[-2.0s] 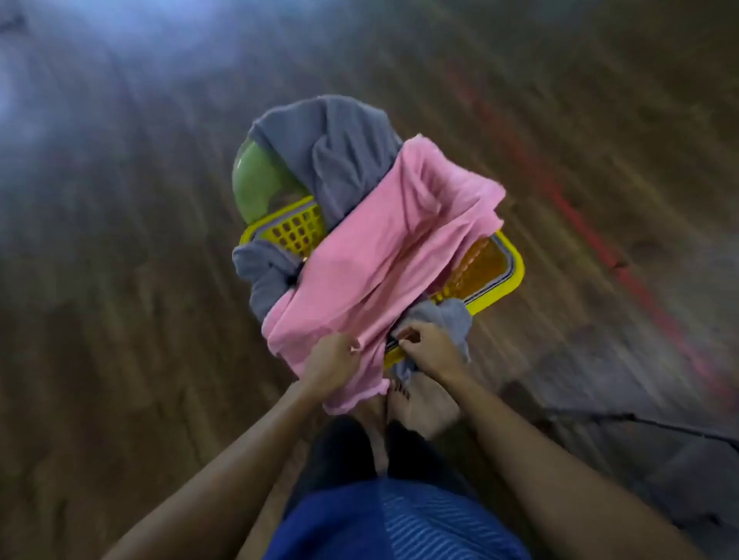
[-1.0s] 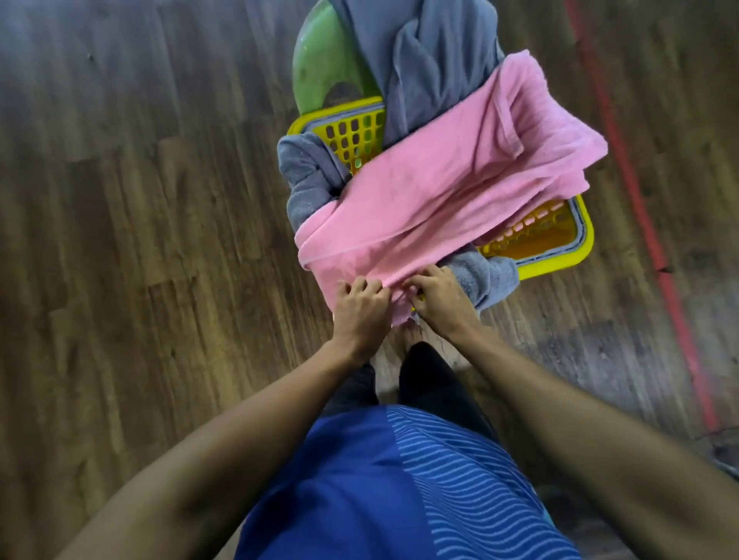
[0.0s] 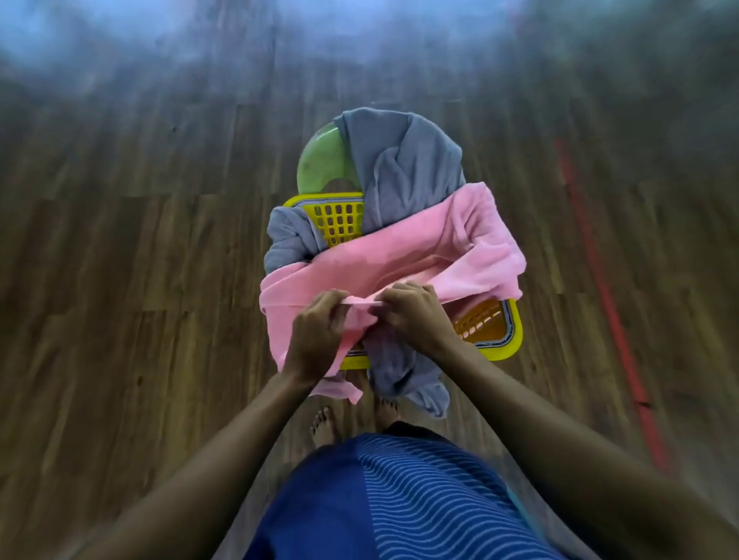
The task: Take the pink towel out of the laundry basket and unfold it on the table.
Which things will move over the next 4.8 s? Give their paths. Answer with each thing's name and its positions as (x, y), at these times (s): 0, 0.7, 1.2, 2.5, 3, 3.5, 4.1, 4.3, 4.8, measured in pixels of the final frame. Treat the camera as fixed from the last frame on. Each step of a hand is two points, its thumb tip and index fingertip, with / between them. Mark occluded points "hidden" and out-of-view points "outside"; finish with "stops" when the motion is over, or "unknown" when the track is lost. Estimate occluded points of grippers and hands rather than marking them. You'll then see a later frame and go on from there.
pink towel: (369, 271) (360, 309) (341, 312) (291, 284) (304, 278) (301, 282) (311, 280) (304, 281) (310, 283)
left hand: (342, 304)/(347, 302) (374, 295)/(379, 283) (310, 284)/(317, 271) (244, 87)/(237, 85) (307, 145)/(285, 169) (314, 154)/(321, 170) (329, 156)/(344, 143) (327, 135)/(307, 161) (347, 156)/(336, 178)
right hand: (372, 312)/(381, 310) (377, 296)/(373, 287) (412, 289)/(415, 293) (326, 178)/(370, 187) (326, 141)/(344, 161) (334, 152)/(355, 169) (341, 154)/(374, 181) (350, 145)/(386, 169) (353, 144)/(380, 167)

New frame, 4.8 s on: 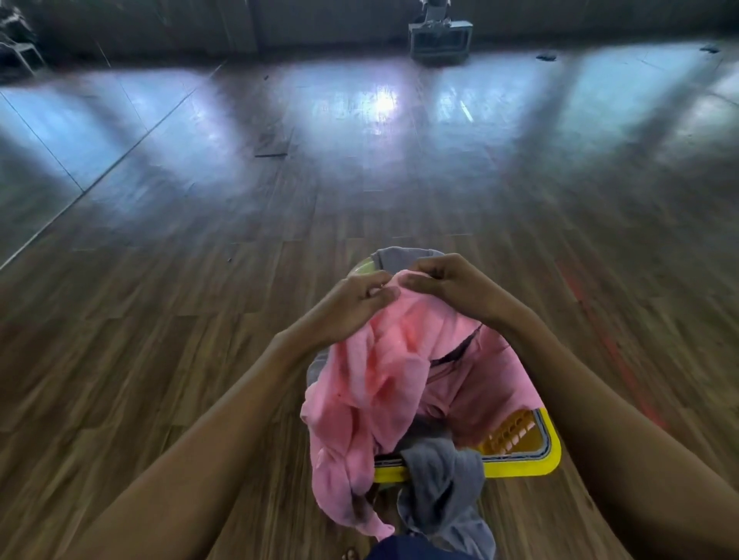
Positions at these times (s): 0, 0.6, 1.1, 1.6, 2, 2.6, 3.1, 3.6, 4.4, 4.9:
pink towel: (369, 381) (370, 386) (407, 496) outside outside hidden hidden hidden hidden hidden
left hand: (399, 288)/(389, 302) (337, 294)/(353, 291) (476, 406)/(499, 398) outside unknown
right hand: (403, 281)/(422, 295) (434, 292)/(434, 297) (586, 438)/(570, 441) outside unknown

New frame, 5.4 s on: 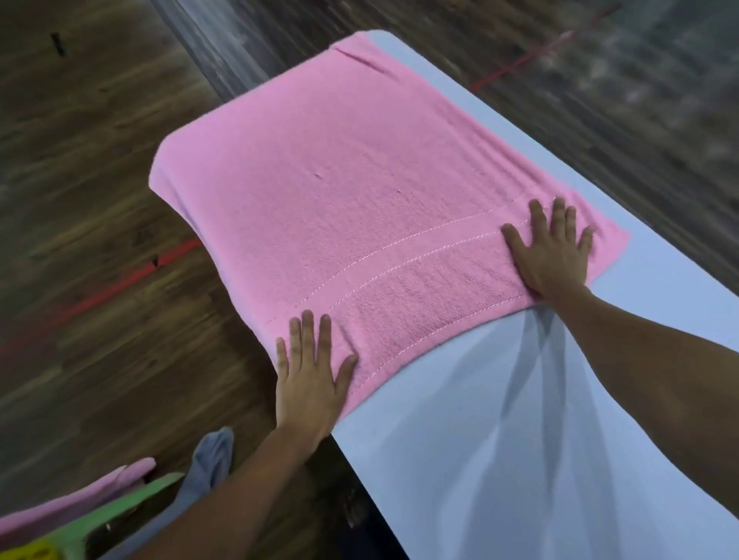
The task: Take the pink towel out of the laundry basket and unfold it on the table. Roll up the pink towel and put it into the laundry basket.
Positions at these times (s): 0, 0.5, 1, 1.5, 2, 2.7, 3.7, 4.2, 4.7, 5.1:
pink towel: (346, 191) (455, 289) (497, 338) (380, 233) (380, 233) (380, 233) (380, 233) (380, 233) (621, 235) (575, 233)
left hand: (350, 356)/(319, 318) (491, 521)/(445, 465) outside/(504, 553) outside outside outside outside outside outside outside
right hand: (508, 228)/(536, 206) (674, 357)/(695, 319) outside outside outside outside outside outside (715, 266)/(705, 286) (685, 247)/(687, 264)

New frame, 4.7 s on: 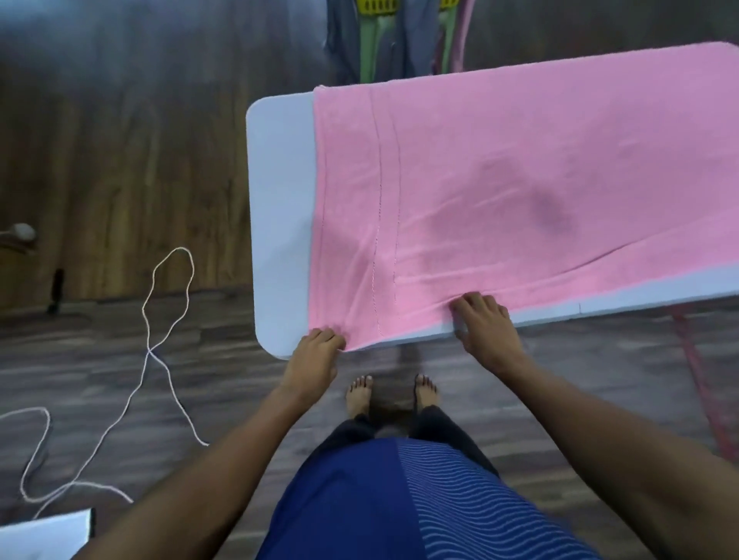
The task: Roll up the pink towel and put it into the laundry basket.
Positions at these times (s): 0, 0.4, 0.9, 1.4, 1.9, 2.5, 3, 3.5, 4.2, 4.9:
pink towel: (543, 179) (553, 174) (570, 183) (588, 186) (617, 174) (615, 184) (631, 182) (659, 179) (685, 173) (443, 181)
left hand: (323, 365)/(339, 352) (338, 389)/(351, 375) (344, 384)/(354, 377) (504, 339)/(510, 334) (584, 344)/(586, 319) (597, 351)/(603, 341) (690, 311)/(671, 315) outside outside (696, 297)/(689, 295)
right hand: (463, 338)/(454, 311) (486, 334)/(474, 321) (498, 355)/(485, 348) (596, 329)/(580, 318) (658, 300)/(643, 288) (680, 331)/(668, 324) outside/(731, 307) outside outside (732, 281)/(715, 286)

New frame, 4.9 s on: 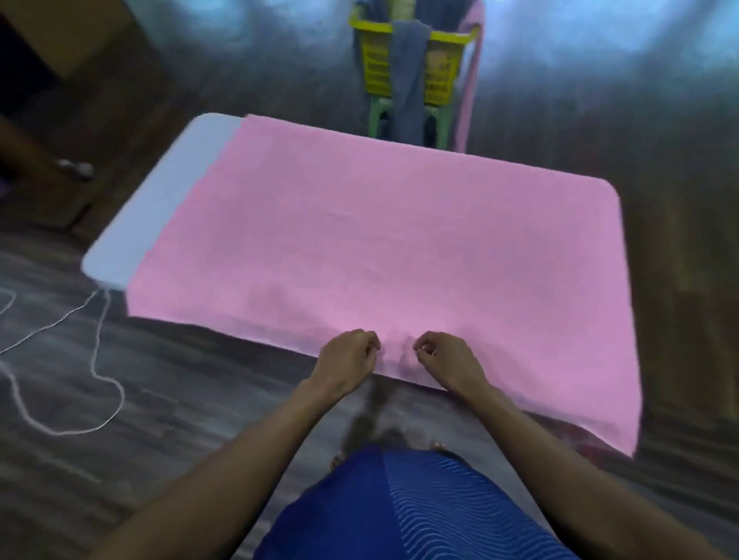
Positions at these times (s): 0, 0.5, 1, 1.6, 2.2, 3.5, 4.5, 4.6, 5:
pink towel: (410, 254) (410, 254) (410, 254) (410, 254) (410, 254) (309, 169) (291, 177) (292, 177) (280, 173)
left hand: (371, 346)/(377, 346) (102, 371)/(117, 368) outside outside (128, 117)/(137, 126) (237, 121)/(243, 127) (230, 130)/(238, 131) (233, 129)/(238, 132) (230, 118)/(231, 123)
right hand: (424, 352)/(412, 352) (174, 339)/(160, 350) (17, 273)/(9, 279) (19, 156)/(10, 155) (142, 180)/(147, 175) (134, 258)/(154, 256) (148, 253)/(160, 253) (150, 253)/(161, 252) (151, 247)/(152, 250)

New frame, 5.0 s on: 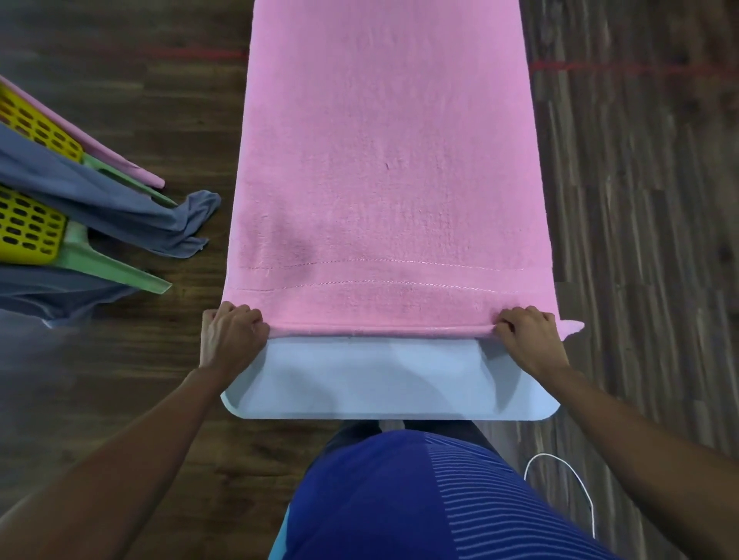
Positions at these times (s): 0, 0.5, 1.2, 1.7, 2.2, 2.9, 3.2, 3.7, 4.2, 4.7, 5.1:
pink towel: (389, 150) (387, 154) (387, 153) (387, 150) (387, 155) (386, 160) (386, 162) (388, 166) (387, 171) (387, 174) (388, 177)
left hand: (255, 322)/(252, 333) (264, 336)/(271, 312) (253, 315)/(256, 304) (268, 328)/(274, 315) (269, 318)/(275, 309) (266, 309)/(267, 300) (273, 332)/(279, 311) (267, 307)/(271, 300) (275, 304)/(271, 315) (278, 314)/(285, 300) (271, 302)/(275, 291)
right hand: (505, 322)/(501, 330) (505, 339)/(499, 318) (512, 309)/(513, 304) (501, 321)/(495, 311) (506, 322)/(499, 312) (499, 311)/(499, 305) (498, 324)/(492, 307) (499, 303)/(499, 304) (491, 308)/(488, 305) (491, 314)/(489, 300) (492, 298)/(493, 294)

